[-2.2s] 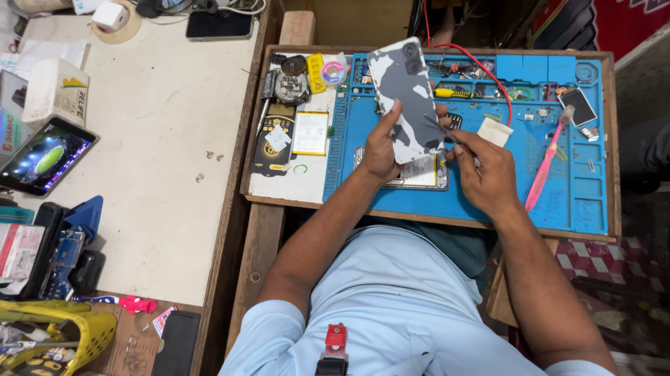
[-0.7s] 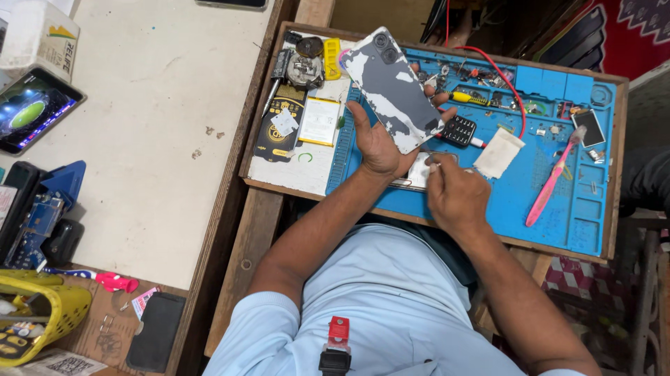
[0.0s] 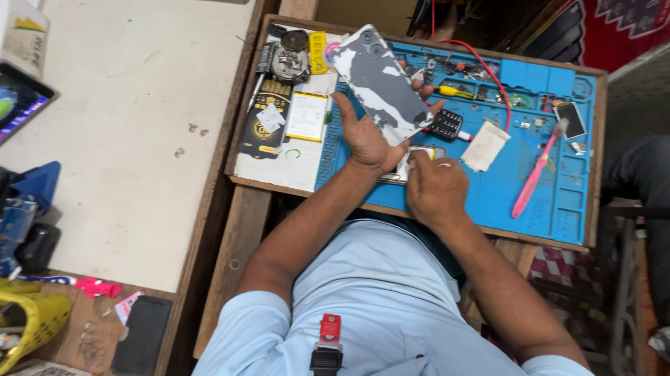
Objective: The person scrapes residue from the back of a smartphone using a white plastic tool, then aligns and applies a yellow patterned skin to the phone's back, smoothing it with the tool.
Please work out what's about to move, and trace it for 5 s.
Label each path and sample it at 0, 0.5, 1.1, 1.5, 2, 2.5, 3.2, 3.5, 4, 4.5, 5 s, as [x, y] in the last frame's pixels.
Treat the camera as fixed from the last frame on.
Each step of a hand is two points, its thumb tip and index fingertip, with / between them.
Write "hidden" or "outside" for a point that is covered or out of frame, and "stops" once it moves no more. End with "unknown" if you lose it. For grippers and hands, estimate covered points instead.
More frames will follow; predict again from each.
phone back panel, yellow patterned outside and grey-white inside: [381, 86] [382, 85] [380, 85] [369, 81] stops
silver-white tweezers: [410, 157] [417, 147] [407, 145] [400, 143] [400, 143] [394, 146] [401, 144] [398, 147] [402, 142] [420, 128] [390, 150]
left hand: [328, 97]/[403, 64] [328, 99]/[401, 70] [328, 92]/[399, 68] [320, 92]/[392, 64] [319, 90]/[389, 65] [318, 90]/[388, 64] [321, 88]/[393, 61] stops
right hand: [411, 163]/[410, 158] [414, 161]/[413, 157] [421, 150]/[420, 146] [408, 156]/[407, 149] [405, 153]/[403, 146] [398, 158]/[398, 152] [404, 158]/[402, 150] [399, 159]/[398, 153] [408, 154]/[407, 148] [421, 144]/[418, 138] [402, 157]/[400, 148]

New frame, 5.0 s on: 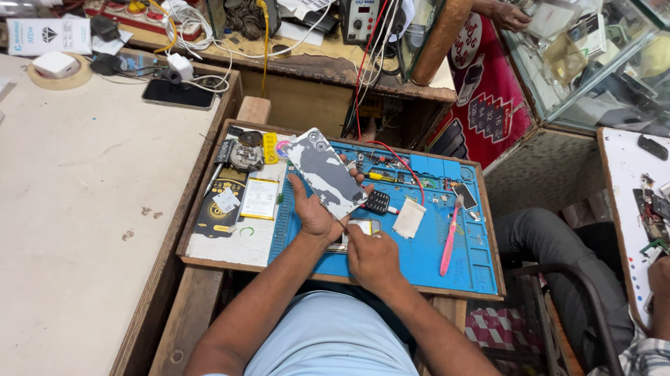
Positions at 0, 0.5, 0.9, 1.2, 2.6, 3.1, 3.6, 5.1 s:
phone back panel, yellow patterned outside and grey-white inside: [326, 173] [325, 172] [322, 171] [324, 174] [326, 175] [335, 182] [368, 191] [400, 204]
silver-white tweezers: [344, 228] [363, 211] [348, 221] [351, 220] [345, 229] [391, 226] [417, 234] [443, 239]
left hand: [285, 176]/[341, 158] [284, 176]/[342, 157] [283, 176]/[339, 158] [284, 179]/[338, 161] [286, 179]/[342, 159] [343, 177]/[362, 167] [372, 202]/[383, 191] [403, 231]/[391, 183]
right hand: [355, 233]/[352, 226] [363, 224]/[360, 220] [354, 232]/[351, 225] [355, 231]/[353, 225] [355, 242]/[351, 233] [394, 224]/[388, 218] [420, 221]/[418, 210] [431, 224]/[431, 210]

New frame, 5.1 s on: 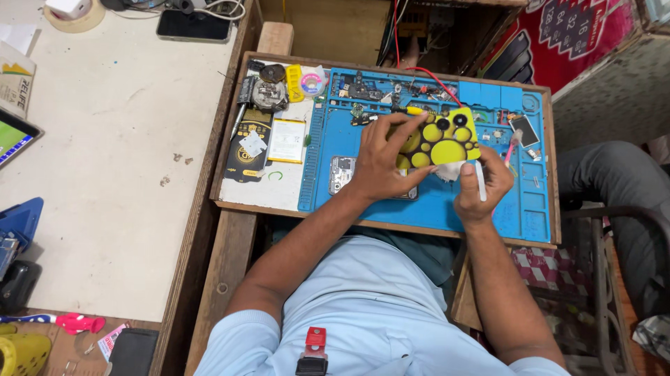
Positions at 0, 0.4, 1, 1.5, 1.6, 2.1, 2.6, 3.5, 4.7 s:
phone back panel, yellow patterned outside and grey-white inside: [431, 141] [428, 142] [440, 175] [441, 177] [441, 177] [435, 183] [441, 185] [429, 148] [386, 178]
silver-white tweezers: [481, 181] [469, 183] [486, 181] [487, 182] [486, 181] [479, 183] [475, 175] [473, 149] [437, 176]
left hand: [433, 172]/[421, 116] [429, 175]/[411, 119] [416, 151]/[417, 148] [412, 147]/[416, 137] [409, 142]/[415, 135] [411, 147]/[409, 141] [403, 150]/[406, 146] [389, 126]/[389, 128] [349, 209]/[356, 135]
right hand: [468, 163]/[468, 147] [450, 157]/[450, 163] [467, 148]/[460, 155] [467, 150]/[459, 158] [464, 151]/[459, 159] [448, 159]/[449, 162] [452, 161]/[448, 164] [436, 170]/[464, 136] [411, 205]/[426, 175]

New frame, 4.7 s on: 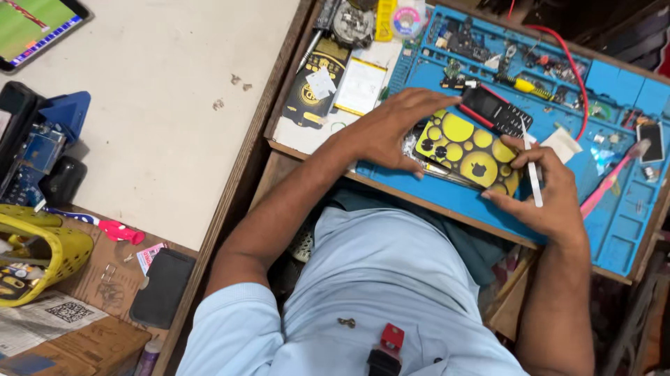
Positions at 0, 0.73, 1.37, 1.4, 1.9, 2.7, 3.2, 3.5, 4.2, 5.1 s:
phone back panel, yellow patterned outside and grey-white inside: [469, 154] [447, 158] [438, 155] [438, 155] [434, 155] [434, 159] [433, 161] [436, 159] [439, 155] [443, 153]
silver-white tweezers: [532, 167] [502, 166] [505, 159] [504, 159] [500, 159] [499, 163] [500, 164] [506, 162] [511, 163] [512, 163]
left hand: [415, 178]/[454, 94] [404, 177]/[430, 120] [396, 173]/[417, 126] [395, 173]/[417, 126] [392, 172]/[415, 123] [395, 177]/[418, 129] [393, 177]/[415, 131] [394, 175]/[416, 126] [400, 169]/[421, 120] [406, 169]/[424, 121]
right hand: [486, 191]/[517, 162] [467, 190]/[484, 162] [467, 189]/[486, 157] [467, 189]/[487, 156] [464, 188]/[485, 156] [461, 192]/[484, 162] [463, 195]/[485, 163] [468, 195]/[490, 162] [472, 190]/[490, 161] [474, 190]/[493, 162]

